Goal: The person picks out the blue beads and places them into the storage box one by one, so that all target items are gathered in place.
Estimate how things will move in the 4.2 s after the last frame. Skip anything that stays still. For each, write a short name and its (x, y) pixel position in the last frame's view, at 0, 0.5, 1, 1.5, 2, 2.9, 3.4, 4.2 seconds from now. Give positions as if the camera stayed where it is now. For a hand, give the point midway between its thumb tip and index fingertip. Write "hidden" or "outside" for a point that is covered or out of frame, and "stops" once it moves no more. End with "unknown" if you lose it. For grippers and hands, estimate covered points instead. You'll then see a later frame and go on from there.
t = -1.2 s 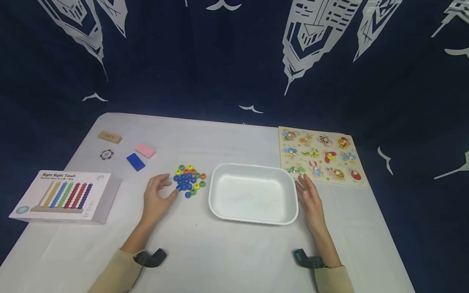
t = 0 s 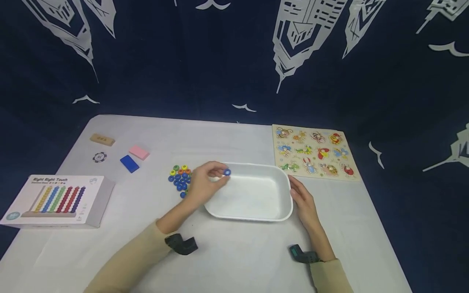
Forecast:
blue bead: (227, 173) (270, 194) stops
blue bead: (171, 179) (171, 179) (171, 179) (171, 179) (171, 179) (239, 173) (264, 188) (268, 190)
left hand: (233, 174) (277, 194) (271, 187) (176, 170) (173, 176) (244, 174) (270, 189) (257, 181)

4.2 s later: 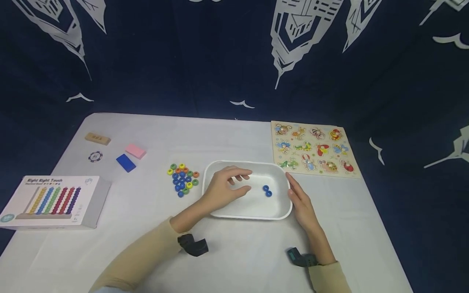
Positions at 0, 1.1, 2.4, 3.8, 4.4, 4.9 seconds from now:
blue bead: (177, 188) (177, 187) (261, 189) stops
blue bead: (180, 194) (180, 194) (180, 194) (180, 194) (186, 199) (242, 176)
left hand: (255, 180) (181, 187) (268, 191) (186, 193) (192, 200) (247, 177)

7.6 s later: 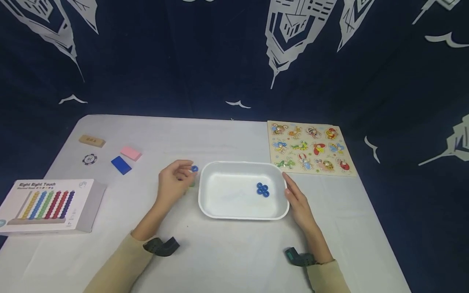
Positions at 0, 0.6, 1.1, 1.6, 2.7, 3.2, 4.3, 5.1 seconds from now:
blue bead: (194, 168) (254, 184) (256, 188) stops
blue bead: (171, 177) (171, 177) (171, 177) hidden (170, 175) (228, 172) (254, 185) (254, 185)
left hand: (201, 170) (260, 185) (262, 187) (202, 175) (178, 174) (235, 172) (249, 177) (173, 179)

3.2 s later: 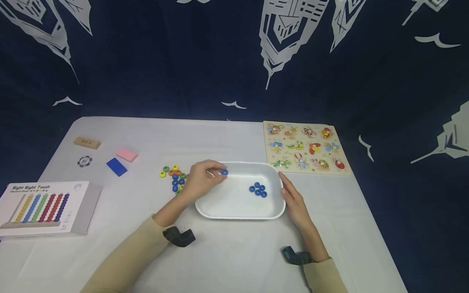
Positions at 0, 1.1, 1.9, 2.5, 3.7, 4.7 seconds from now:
blue bead: (224, 172) (251, 185) stops
blue bead: (175, 188) (175, 188) (175, 188) (174, 187) (243, 178) (246, 189)
left hand: (231, 172) (245, 177) (170, 180) (180, 187) (251, 179) (189, 175)

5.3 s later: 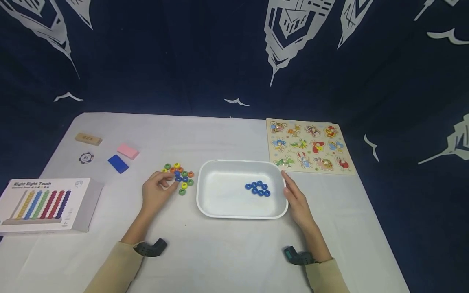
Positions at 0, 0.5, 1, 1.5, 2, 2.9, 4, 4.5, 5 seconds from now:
blue bead: (179, 179) (177, 177) (234, 177) (250, 184) stops
blue bead: (177, 174) (177, 174) (177, 174) (177, 174) (177, 174) (177, 173) (242, 178) (249, 185) (248, 185)
left hand: (181, 179) (183, 177) (239, 178) (253, 191) (239, 180) (183, 173) (247, 180) (253, 183) (198, 172)

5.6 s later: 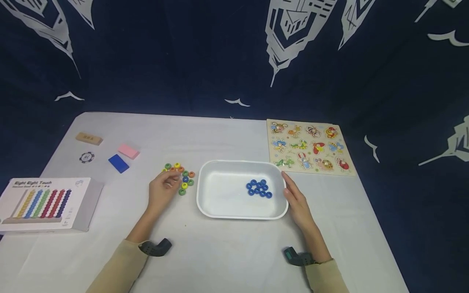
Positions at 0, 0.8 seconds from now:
blue bead: (185, 179) (194, 167)
left hand: (186, 178) (200, 169)

